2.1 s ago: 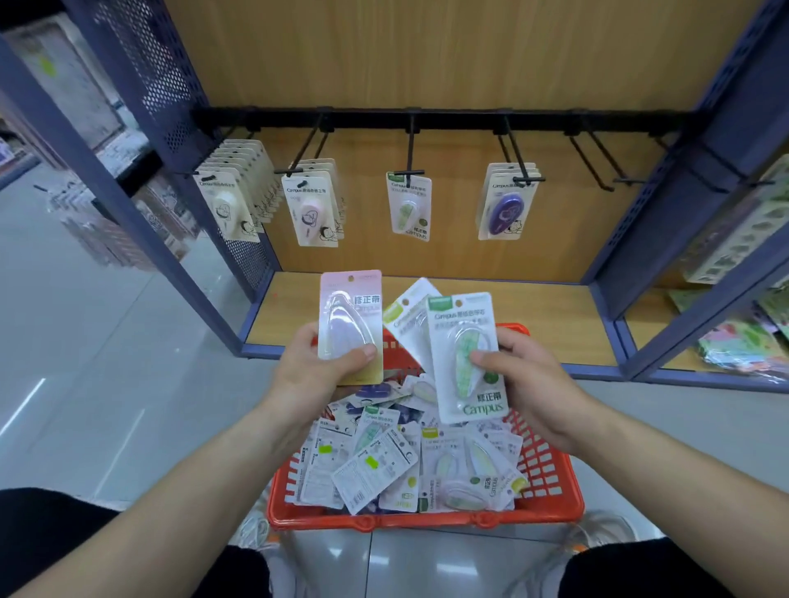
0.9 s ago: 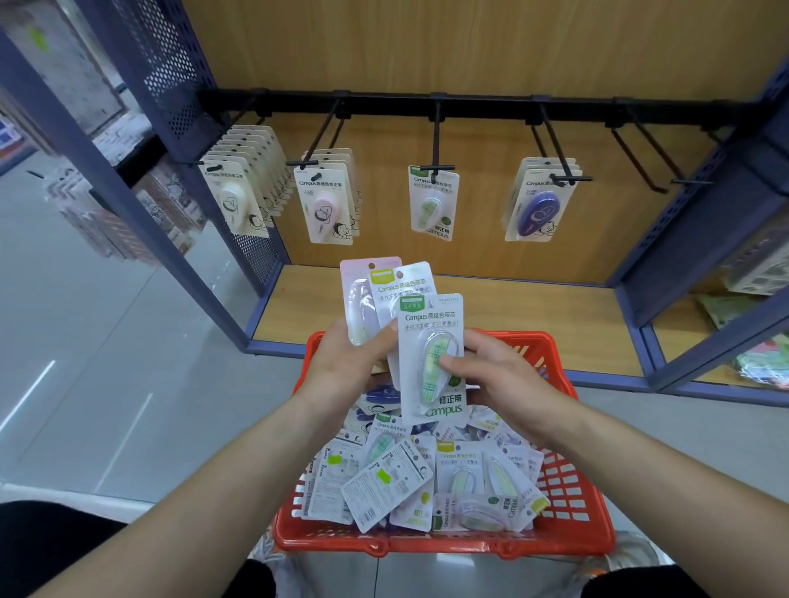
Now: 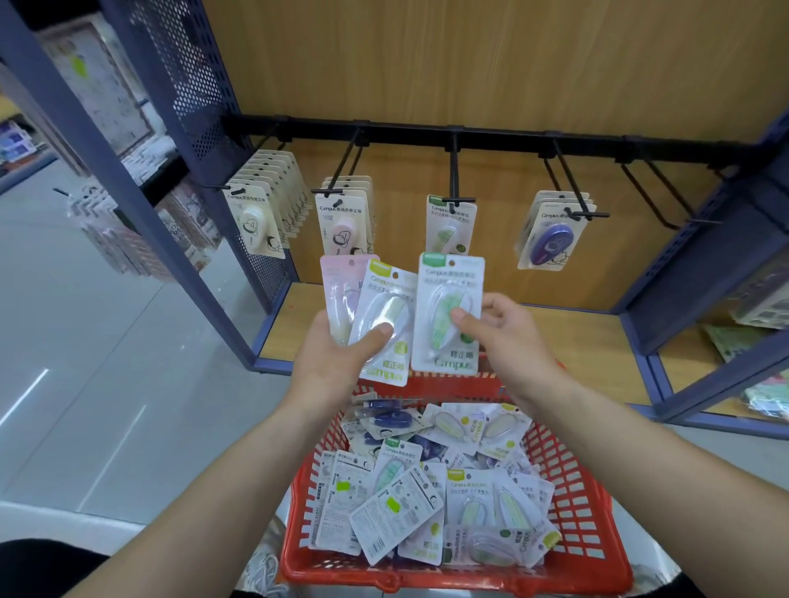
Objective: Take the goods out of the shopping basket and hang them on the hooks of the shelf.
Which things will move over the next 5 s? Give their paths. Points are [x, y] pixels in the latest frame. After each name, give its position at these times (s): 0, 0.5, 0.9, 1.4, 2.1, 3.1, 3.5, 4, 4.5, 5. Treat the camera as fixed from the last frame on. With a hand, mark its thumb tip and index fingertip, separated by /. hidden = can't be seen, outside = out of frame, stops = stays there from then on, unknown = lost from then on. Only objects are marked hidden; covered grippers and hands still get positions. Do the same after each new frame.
green correction tape pack: [448, 313] [453, 250] [454, 239] [448, 228] stops
yellow-label correction tape pack: [383, 322] [384, 321] [384, 318] [469, 307] [644, 271] [633, 249] stops
pink and yellow correction tape pack: [343, 296] [344, 296] [343, 292] [420, 275] [502, 305] [544, 298] [706, 287] [741, 277] [737, 249] [737, 249]
left hand: [394, 319]/[367, 302] [381, 317]/[360, 303] [380, 313]/[360, 299] [472, 311]/[448, 295] [537, 323]/[532, 302] [571, 324]/[562, 298] [611, 321]/[607, 294] [669, 319]/[664, 295] [625, 338]/[617, 313] [451, 477]/[436, 445]
right hand: [453, 311]/[454, 309] [454, 250]/[458, 246] [454, 244]/[468, 247] [482, 310]/[486, 310] [674, 281]/[667, 262] [581, 304]/[578, 297] [753, 299]/[747, 275] outside [718, 331]/[728, 329] [533, 476]/[535, 452]

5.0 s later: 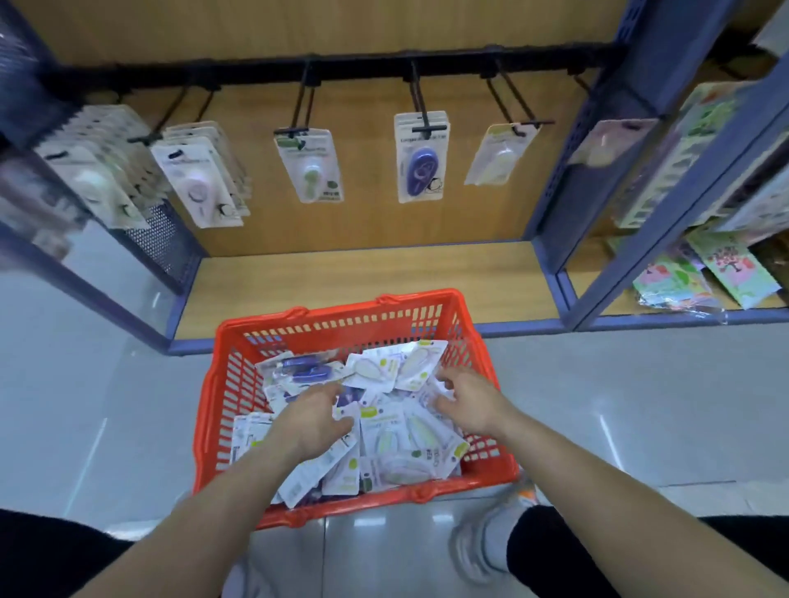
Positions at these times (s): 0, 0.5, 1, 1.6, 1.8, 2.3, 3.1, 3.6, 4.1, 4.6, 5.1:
yellow-label correction tape pack: [419, 364] [417, 364] [418, 354] [408, 344] [409, 342] [396, 343] [285, 272] [332, 239] [380, 240] [377, 246] [503, 211]
yellow-label correction tape pack: [372, 370] [371, 370] [398, 382] [400, 378] [399, 375] [385, 378] [339, 325] [320, 318] [345, 273] [333, 274] [342, 251]
purple correction tape pack: [311, 374] [311, 374] [311, 374] [311, 374] [323, 368] [320, 390] [260, 335] [244, 298] [248, 269] [282, 272] [302, 298]
left hand: [353, 415]/[341, 390] [363, 381]/[352, 361] [386, 378]/[386, 363] [387, 369]/[375, 339] [337, 369]/[331, 355] [321, 395]/[305, 374] [276, 350]/[267, 294] [232, 280]/[233, 260] [231, 231]/[230, 224] [340, 272]/[315, 239] [354, 244]/[324, 217]
right hand: [432, 399]/[438, 379] [414, 357]/[434, 341] [422, 363]/[420, 340] [397, 371]/[401, 356] [395, 365]/[403, 354] [385, 369]/[394, 354] [334, 316]/[328, 295] [320, 308]/[327, 284] [351, 256]/[359, 242] [354, 248]/[361, 245] [494, 200]/[502, 196]

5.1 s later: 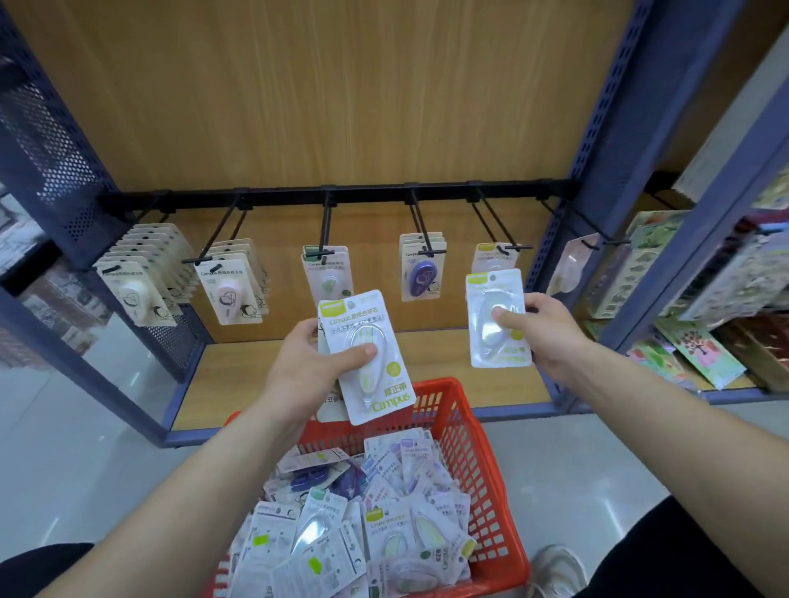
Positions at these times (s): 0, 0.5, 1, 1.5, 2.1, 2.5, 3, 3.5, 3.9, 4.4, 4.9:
yellow-label correction tape pack: [498, 318] [507, 286] [504, 288] [489, 267] [489, 267] hidden hidden hidden hidden hidden hidden
yellow-label correction tape pack: [366, 356] [379, 352] [380, 349] [385, 348] [509, 298] [507, 291] [498, 274] stops
purple correction tape pack: [328, 397] [352, 391] [337, 324] [341, 327] [380, 342] [380, 334] [384, 314] [429, 305] [430, 292] [428, 277] [428, 277]
left hand: [378, 351]/[349, 325] [386, 344]/[362, 318] [385, 338]/[352, 302] [391, 335]/[358, 307] [376, 324]/[361, 312] [376, 330]/[364, 313] [376, 331]/[363, 318] [389, 335]/[375, 316] [367, 338]/[357, 315] [349, 366]/[341, 343] [281, 490]/[274, 466]
right hand: [490, 308]/[496, 303] [510, 282]/[511, 273] [512, 282]/[511, 271] [393, 343]/[396, 335] [515, 304]/[520, 297] [516, 290]/[517, 287] [430, 309]/[425, 322] [430, 307]/[432, 288] [432, 293]/[429, 278] [424, 330]/[444, 311] [377, 466]/[384, 450]

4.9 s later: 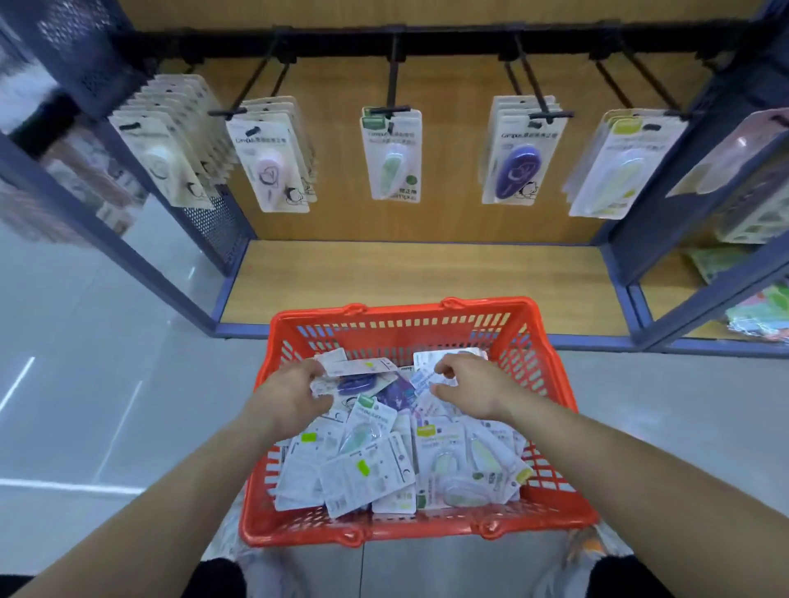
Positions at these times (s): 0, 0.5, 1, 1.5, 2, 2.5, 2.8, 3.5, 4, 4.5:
purple correction tape pack: [361, 366] [355, 362] [387, 360] [389, 362] [386, 361] [398, 346] [393, 358] [362, 391] [287, 379] [284, 375]
pink-label white correction tape pack: hidden [330, 361] [347, 377] [361, 381] [369, 390] [351, 379] [343, 368] [329, 386] [262, 369] [259, 367]
purple correction tape pack: [357, 385] [357, 385] [357, 385] [357, 385] hidden hidden hidden hidden [377, 393] [372, 394]
left hand: [328, 397]/[321, 372] [332, 380]/[315, 355] [343, 391]/[343, 373] [358, 383]/[355, 375] [370, 393]/[345, 364] [346, 370]/[335, 349] [341, 361]/[331, 344] [345, 361]/[351, 351] [298, 379]/[279, 354] [296, 372]/[276, 352]
right hand: [432, 386]/[439, 369] [364, 380]/[365, 362] [414, 361]/[410, 375] [412, 364]/[406, 374] [394, 381]/[395, 374] [413, 358]/[424, 344] [411, 366]/[407, 345] [377, 374]/[383, 343] [380, 374]/[385, 366] [383, 399]/[388, 384]

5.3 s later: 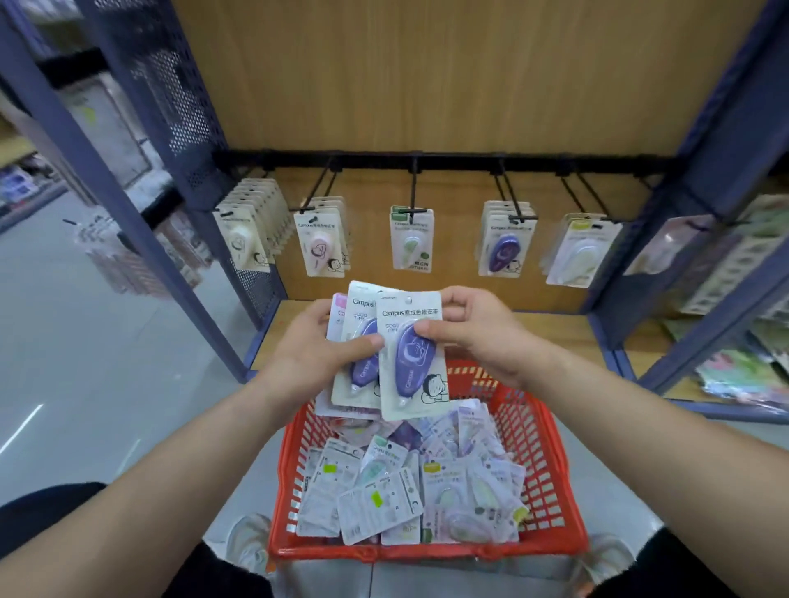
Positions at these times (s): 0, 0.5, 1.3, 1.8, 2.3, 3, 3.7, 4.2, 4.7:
purple correction tape pack: [362, 345] [397, 315] [433, 289] [456, 288] [512, 258] stops
pink-label white correction tape pack: [335, 339] [362, 310] [402, 284] [420, 294] [427, 307] [433, 305] [416, 289] [445, 276] [627, 277]
purple correction tape pack: [413, 354] [497, 292] [511, 245] [521, 237] hidden hidden hidden hidden hidden
left hand: [379, 345]/[365, 316] [409, 309]/[387, 287] [440, 285]/[422, 266] [452, 286]/[432, 269] [437, 292]/[428, 274] [442, 293]/[434, 274] [379, 284]/[364, 262] [409, 302]/[404, 283] [527, 307]/[522, 282]
right hand: [414, 333]/[420, 314] [498, 285]/[501, 275] [509, 251]/[532, 245] [468, 289]/[471, 286] [524, 256]/[526, 249] [508, 273]/[519, 285] [420, 295]/[430, 283] [448, 279]/[458, 270] [636, 276]/[640, 272]

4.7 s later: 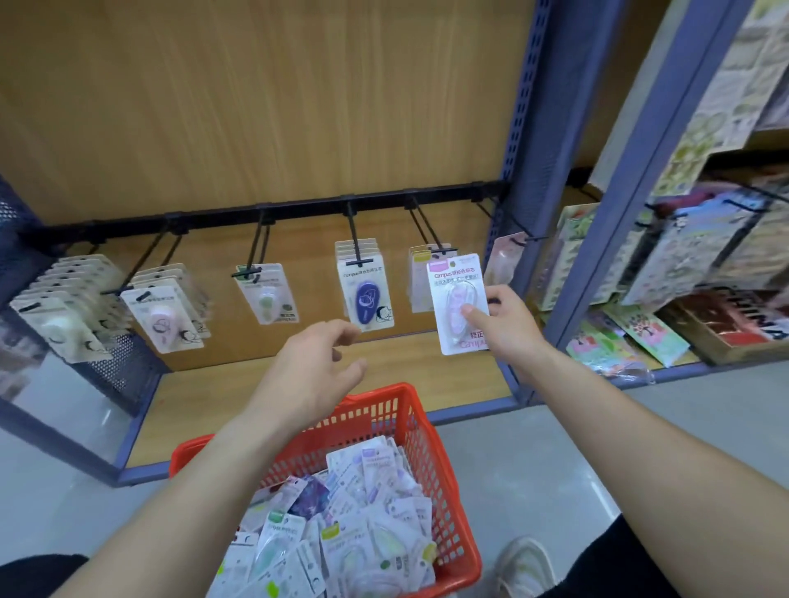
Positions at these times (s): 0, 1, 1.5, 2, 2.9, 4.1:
pink-label white correction tape pack: [460, 303] outside outside outside hidden hidden
yellow-label correction tape pack: [394, 540] [394, 540] [394, 540] [394, 540] [394, 540] [375, 511]
left hand: [364, 356]/[360, 330] outside outside outside [230, 487]/[222, 464] [344, 523]/[339, 513]
right hand: [465, 303]/[470, 296] outside outside outside [316, 445]/[334, 426] [359, 514]/[371, 498]

